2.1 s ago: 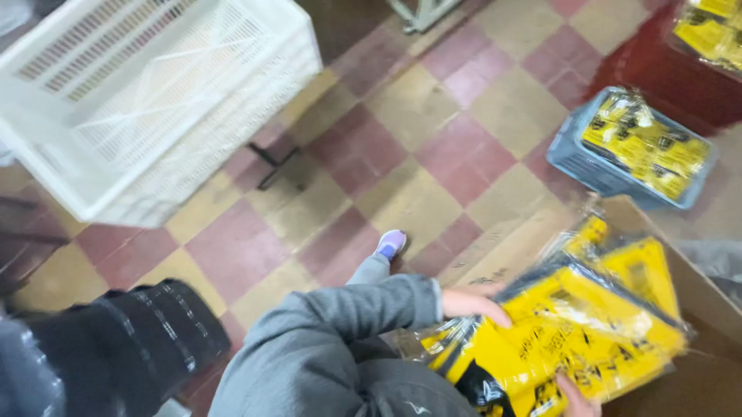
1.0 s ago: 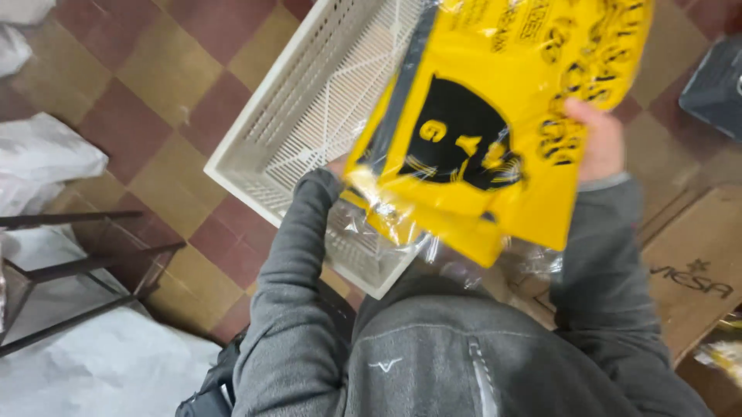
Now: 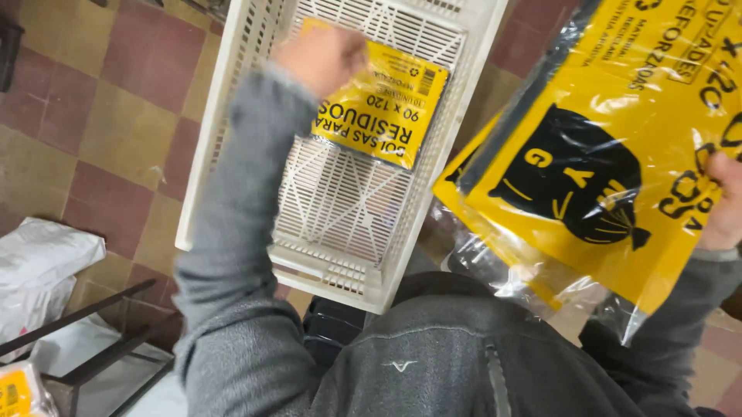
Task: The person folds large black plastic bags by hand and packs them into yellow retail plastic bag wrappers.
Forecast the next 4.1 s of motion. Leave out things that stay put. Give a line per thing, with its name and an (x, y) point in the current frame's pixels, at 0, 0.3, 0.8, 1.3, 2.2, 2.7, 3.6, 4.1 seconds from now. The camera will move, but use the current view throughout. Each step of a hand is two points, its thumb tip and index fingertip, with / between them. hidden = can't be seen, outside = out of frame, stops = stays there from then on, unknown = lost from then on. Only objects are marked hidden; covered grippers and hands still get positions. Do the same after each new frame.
bunch of yellow bag packs: (609, 156) (506, 132) (344, 168) (346, 172) (350, 181) (331, 169) (375, 3) (444, 46)
yellow bag pack: hidden hidden hidden hidden (373, 22) (338, 55) stops
left hand: (361, 59)/(363, 43) (329, 180)/(366, 166) (252, 166)/(270, 172) (285, 184)/(278, 191) (310, 211)/(304, 221) (318, 205)/(293, 198) (316, 219)/(293, 217) (280, 271)/(280, 284)
right hand: (715, 155)/(697, 127) (588, 124)/(570, 90) (415, 274)/(402, 268) (354, 128)/(347, 102) (368, 71)/(358, 55) (312, 125)/(275, 96) outside (503, 10)/outside

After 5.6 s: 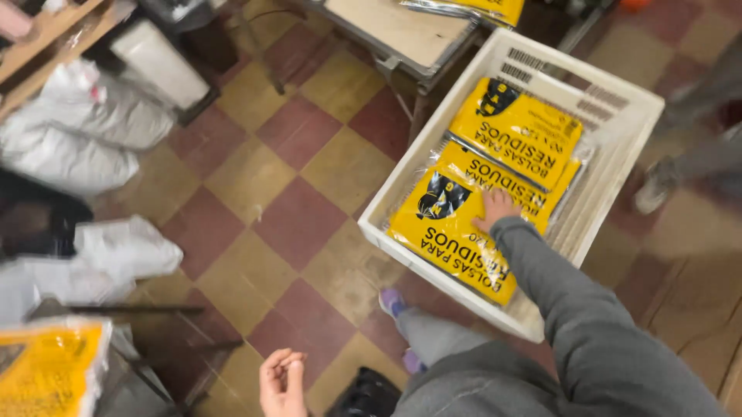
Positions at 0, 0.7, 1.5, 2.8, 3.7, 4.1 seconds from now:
stack of yellow bag packs: (475, 8) (475, 8) (475, 8) outside (499, 170) (479, 174)
left hand: (294, 363)/(283, 353) (275, 239)/(274, 230) (312, 7)/(319, 4) outside (497, 131)/(508, 137) (484, 141)/(497, 132)
right hand: (471, 223)/(483, 187) (485, 126)/(497, 128) (423, 15)/(425, 19) outside (475, 174)/(495, 190) (463, 207)/(472, 209)

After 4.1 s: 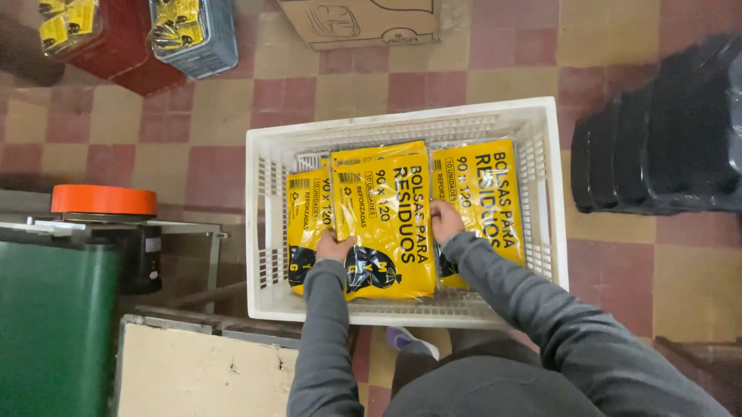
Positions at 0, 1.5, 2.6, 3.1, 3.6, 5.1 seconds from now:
white plastic crate: (406, 214) (389, 220) (404, 276) (401, 273) (390, 226) hidden
stack of yellow bag packs: (385, 222) (336, 236) (336, 236) (336, 236) (336, 236) hidden
left hand: (354, 237)/(334, 232) (310, 305)/(305, 301) outside outside outside outside
right hand: (435, 215)/(430, 206) (490, 215)/(493, 175) (448, 309)/(470, 297) (440, 303)/(464, 290) (474, 261)/(480, 243) outside

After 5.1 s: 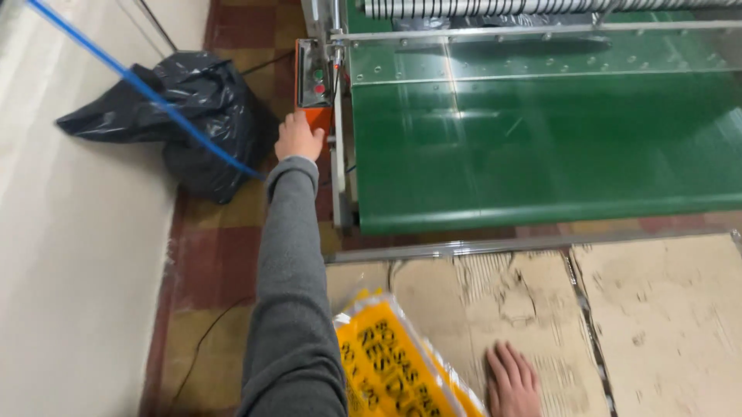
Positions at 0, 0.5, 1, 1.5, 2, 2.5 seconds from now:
right hand: (490, 374)/(491, 350) (494, 372)/(493, 356) (489, 384)/(490, 352) (492, 385)/(492, 353) (502, 378)/(501, 368) (489, 378)/(491, 349)

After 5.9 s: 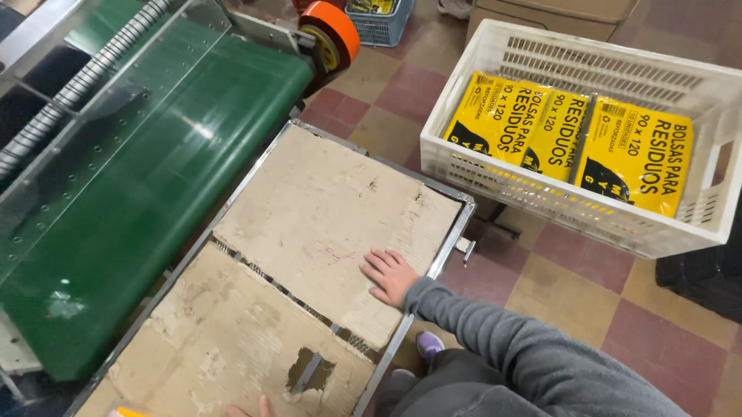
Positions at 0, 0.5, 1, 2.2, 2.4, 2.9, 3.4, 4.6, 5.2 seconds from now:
large black plastic bags: hidden hidden hidden outside outside outside (128, 253) (242, 290) (273, 285)
right hand: (374, 290)/(363, 263) (377, 293)/(366, 267) (371, 294)/(359, 269) (328, 269)/(325, 257) (331, 266)/(326, 254) (335, 258)/(330, 251) (337, 201)/(329, 169) (410, 211)/(416, 202) (319, 182)/(318, 162)

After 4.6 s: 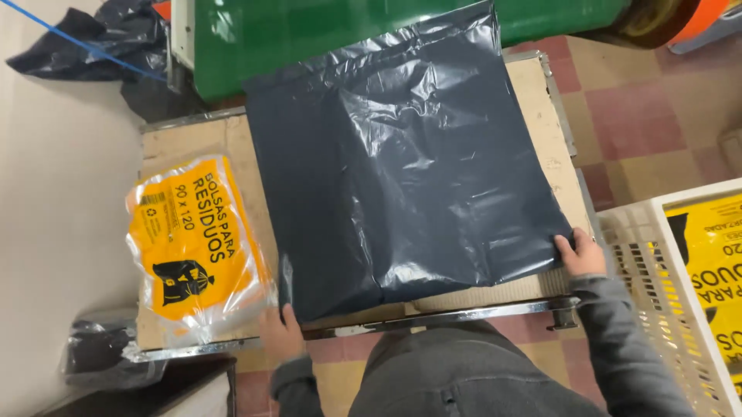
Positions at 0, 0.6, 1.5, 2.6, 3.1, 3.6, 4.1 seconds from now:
large black plastic bags: (400, 174) (406, 182) (411, 192) (412, 201) (425, 193) (437, 210) (462, 255)
left hand: (291, 302)/(280, 302) (391, 195)/(378, 173) (249, 172)/(274, 177) (322, 281)/(327, 266) (348, 243)/(320, 222) (359, 273)/(337, 234) (419, 270)/(416, 270)
right hand: (557, 234)/(568, 230) (518, 132)/(538, 114) (531, 149)/(525, 141) (536, 247)/(535, 231) (499, 199)/(530, 173) (497, 192)/(526, 164) (437, 307)/(429, 296)

